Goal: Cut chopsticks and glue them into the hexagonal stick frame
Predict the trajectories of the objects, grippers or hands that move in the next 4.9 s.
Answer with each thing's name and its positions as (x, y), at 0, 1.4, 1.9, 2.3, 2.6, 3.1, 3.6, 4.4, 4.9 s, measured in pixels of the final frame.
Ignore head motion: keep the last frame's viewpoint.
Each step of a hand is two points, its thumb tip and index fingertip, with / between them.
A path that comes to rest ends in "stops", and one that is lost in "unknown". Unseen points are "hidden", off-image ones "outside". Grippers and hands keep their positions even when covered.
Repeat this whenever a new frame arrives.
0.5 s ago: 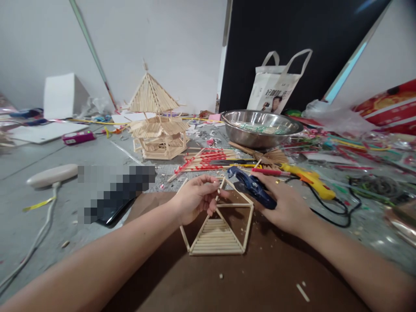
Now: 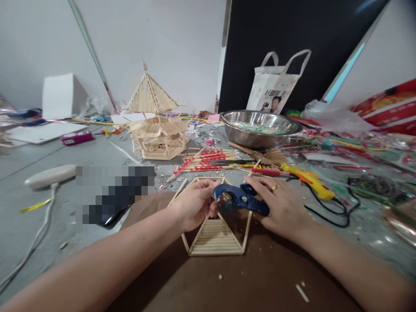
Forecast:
blue hand cutter: (240, 198) (241, 197) (241, 197) (241, 197) (241, 197) (243, 196) (242, 196) (251, 182) (247, 187)
short wooden chopstick piece: (218, 198) (225, 194) (226, 195) (225, 195) (225, 193) (225, 191) (223, 199) (221, 209) (218, 217)
left hand: (222, 184)/(220, 190) (226, 191)/(224, 197) (227, 191)/(224, 197) (227, 190)/(224, 197) (226, 191)/(225, 198) (232, 193)/(229, 200) (231, 193)/(225, 203) (223, 207)/(219, 210) (215, 217)/(216, 220)
right hand: (251, 205)/(247, 179) (251, 204)/(247, 180) (252, 204)/(247, 181) (252, 204)/(245, 184) (252, 206)/(247, 185) (255, 206)/(247, 189) (255, 208)/(247, 195) (256, 194)/(257, 180) (254, 197)/(254, 184)

